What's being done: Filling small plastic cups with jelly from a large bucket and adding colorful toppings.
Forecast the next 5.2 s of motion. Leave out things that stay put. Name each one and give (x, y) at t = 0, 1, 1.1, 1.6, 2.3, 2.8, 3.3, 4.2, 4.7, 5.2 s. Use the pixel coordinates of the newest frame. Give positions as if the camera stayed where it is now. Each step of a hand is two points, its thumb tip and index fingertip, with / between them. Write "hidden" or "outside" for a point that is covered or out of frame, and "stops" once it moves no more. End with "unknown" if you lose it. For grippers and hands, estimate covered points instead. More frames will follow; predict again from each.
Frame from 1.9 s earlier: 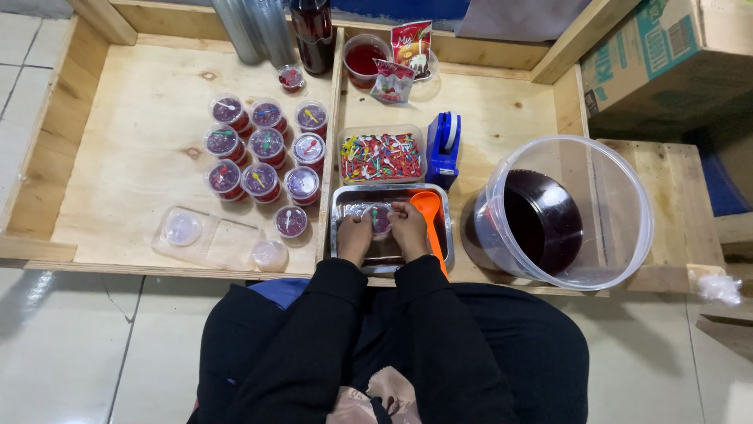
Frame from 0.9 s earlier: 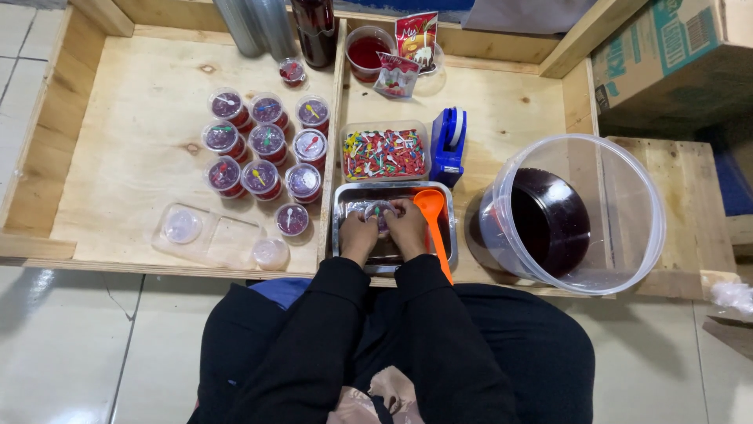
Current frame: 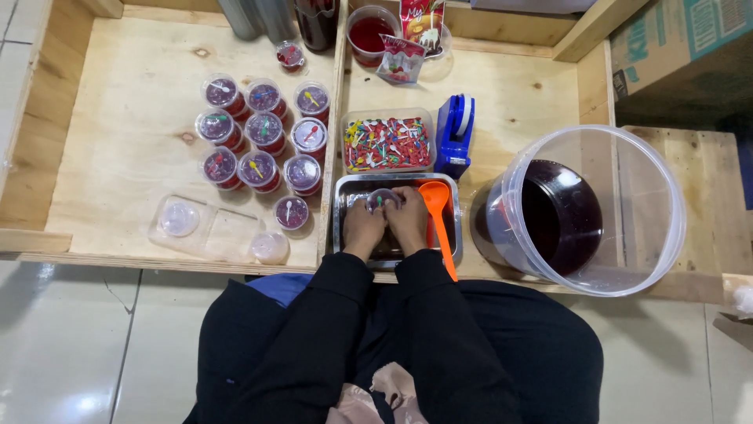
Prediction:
lidded jelly cup with green spoon: (382, 204) (387, 206) (388, 204) (386, 204) (383, 206) (381, 208) (379, 215) (375, 222) (322, 212) (283, 197)
left hand: (377, 210)/(369, 207) (374, 198)/(371, 202) (384, 201)/(372, 199) (386, 201)/(374, 192) (370, 187)/(363, 190) (372, 206)/(367, 202) (365, 214)/(368, 204) (367, 212)/(364, 204) (308, 209)/(313, 200) (267, 188)/(277, 188)
right hand: (388, 204)/(392, 193) (389, 203)/(395, 193) (385, 206)/(394, 191) (385, 211)/(392, 189) (396, 201)/(402, 188) (391, 205)/(395, 197) (395, 208)/(395, 203) (389, 221)/(391, 213) (338, 208)/(339, 198) (301, 189)/(301, 183)

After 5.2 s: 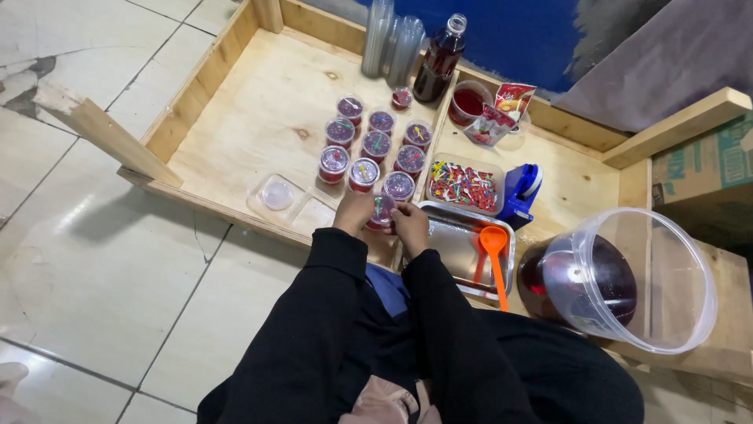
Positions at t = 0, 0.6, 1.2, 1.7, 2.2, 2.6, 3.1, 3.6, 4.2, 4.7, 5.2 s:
empty small clear plastic cup: hidden hidden hidden hidden hidden hidden hidden (350, 234) (349, 236) (341, 221) (346, 215)
left hand: (373, 199)/(374, 202) (367, 189)/(367, 209) (353, 199)/(352, 215) (352, 199)/(349, 209) (354, 205)/(346, 213) (354, 208)/(345, 217) (349, 217)/(342, 216) (343, 210)/(336, 214) (350, 219)/(342, 214) (336, 201)/(331, 207) (349, 201)/(352, 202)
right hand: (393, 209)/(392, 205) (393, 210)/(396, 207) (381, 232)/(379, 221) (387, 233)/(384, 226) (359, 252)/(353, 234) (362, 250)/(354, 231) (362, 247)/(355, 227) (364, 240)/(360, 230) (357, 236)/(359, 230) (364, 228)/(363, 219) (352, 215)/(356, 201)

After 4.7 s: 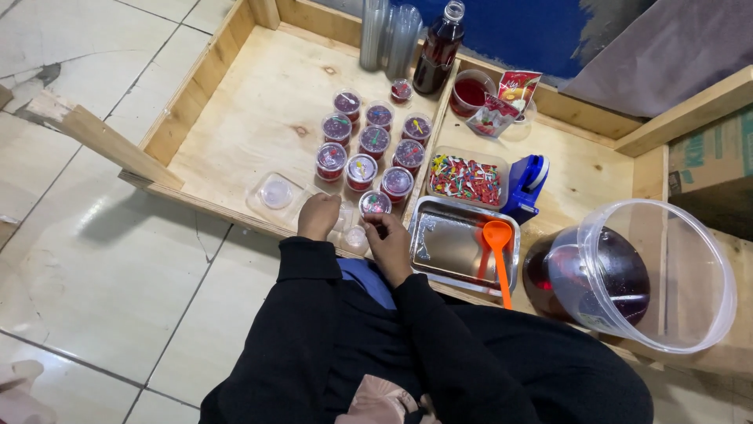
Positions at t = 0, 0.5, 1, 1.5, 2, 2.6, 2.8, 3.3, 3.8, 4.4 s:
empty small clear plastic cup: (345, 219) (347, 214) (360, 214) (363, 218) (408, 211) (433, 214) (436, 214) (458, 227) (458, 240) (459, 244)
left hand: (338, 198)/(335, 205) (350, 199)/(354, 200) (357, 196)/(360, 199) (359, 196)/(360, 201) (352, 201)/(355, 205) (404, 199)/(406, 197) (422, 199)/(422, 196) (449, 217)/(448, 216) (447, 231)/(447, 231) (454, 234)/(454, 228)
right hand: (366, 226)/(365, 218) (353, 213)/(357, 199) (367, 213)/(371, 200) (373, 210)/(376, 208) (425, 215)/(426, 216) (447, 218)/(448, 220) (451, 218)/(452, 218) (473, 232)/(472, 230) (479, 242)/(476, 243) (508, 269)/(514, 262)

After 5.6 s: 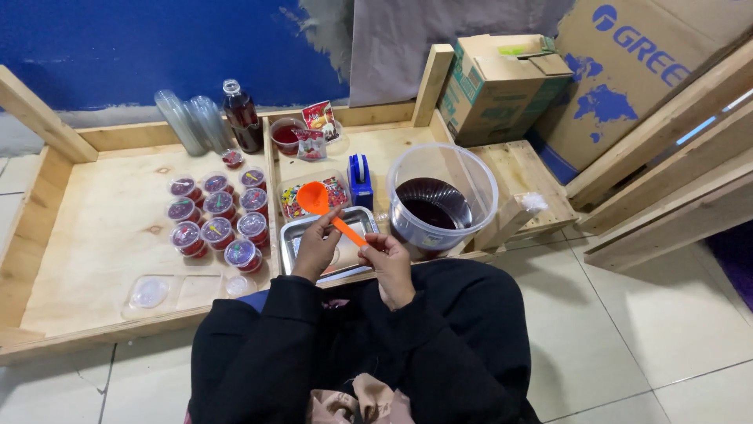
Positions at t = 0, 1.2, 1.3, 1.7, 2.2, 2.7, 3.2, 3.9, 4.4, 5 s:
empty small clear plastic cup: hidden (336, 248) (337, 248) (337, 250) (342, 238) (344, 231) stops
orange plastic ladle: (334, 218) (461, 180) (456, 190) (435, 196) (461, 209) (442, 191) (429, 198) (450, 200) (428, 193) (448, 192)
left hand: (337, 233)/(339, 207) (347, 257)/(322, 225) (350, 259)/(321, 226) (345, 261)/(326, 234) (353, 246)/(334, 227) (355, 241)/(338, 217) stops
right hand: (361, 248)/(366, 236) (462, 185)/(461, 185) (454, 199)/(453, 194) (437, 201)/(433, 199) (462, 207)/(460, 208) (443, 200)/(441, 196) (434, 201)/(428, 197) (449, 202)/(453, 211) (434, 197)/(429, 193) (446, 199)/(445, 196)

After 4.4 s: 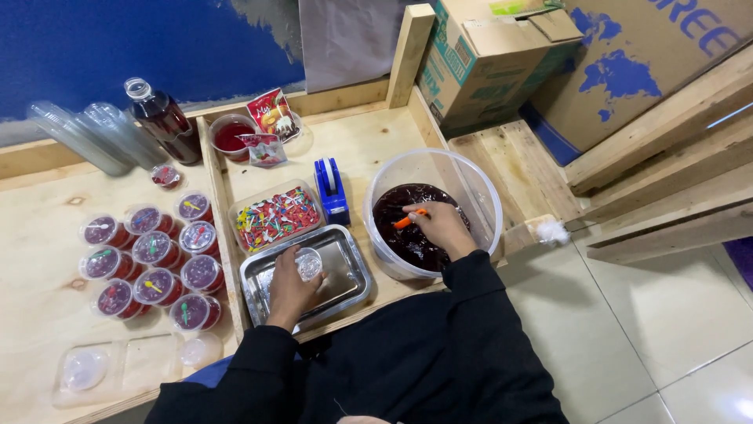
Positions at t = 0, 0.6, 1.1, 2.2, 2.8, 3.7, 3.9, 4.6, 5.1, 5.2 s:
orange plastic ladle: (402, 223) (427, 208) (418, 236) (404, 227) (414, 217) (406, 231) (414, 214) (409, 225) (415, 225) (418, 218)
right hand: (411, 218)/(404, 211) (425, 210)/(423, 205) (421, 218)/(426, 222) (411, 220)/(408, 219) (420, 213)/(415, 210) (408, 220)/(407, 220) (418, 208)/(411, 203) (415, 214)/(413, 215) (419, 214)/(419, 214) (423, 209)/(420, 209)

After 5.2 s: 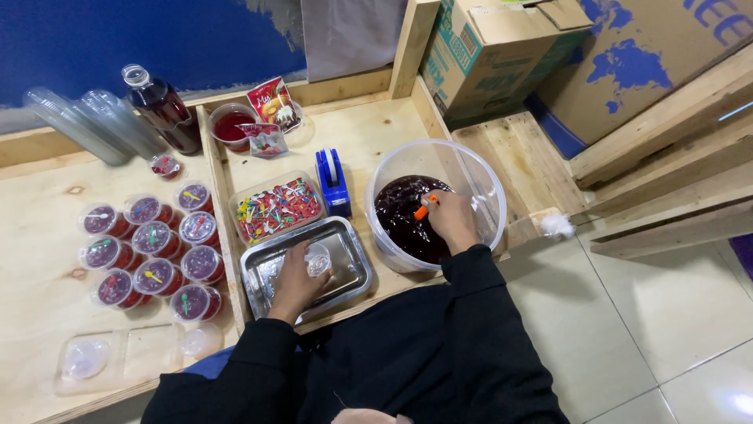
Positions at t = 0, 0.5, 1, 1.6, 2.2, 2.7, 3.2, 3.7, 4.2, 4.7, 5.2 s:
orange plastic ladle: (421, 212) (423, 211) (419, 228) (421, 202) (403, 216) (433, 207) (421, 228) (410, 204) (418, 222) (412, 210) (429, 192)
right hand: (427, 203)/(424, 203) (428, 202)/(426, 202) (425, 211)/(424, 215) (424, 207)/(419, 201) (412, 211)/(406, 207) (436, 207)/(432, 204) (426, 206)/(431, 213) (424, 190)/(418, 190) (419, 205)/(420, 211) (430, 183)/(424, 191) (462, 176)/(455, 179)

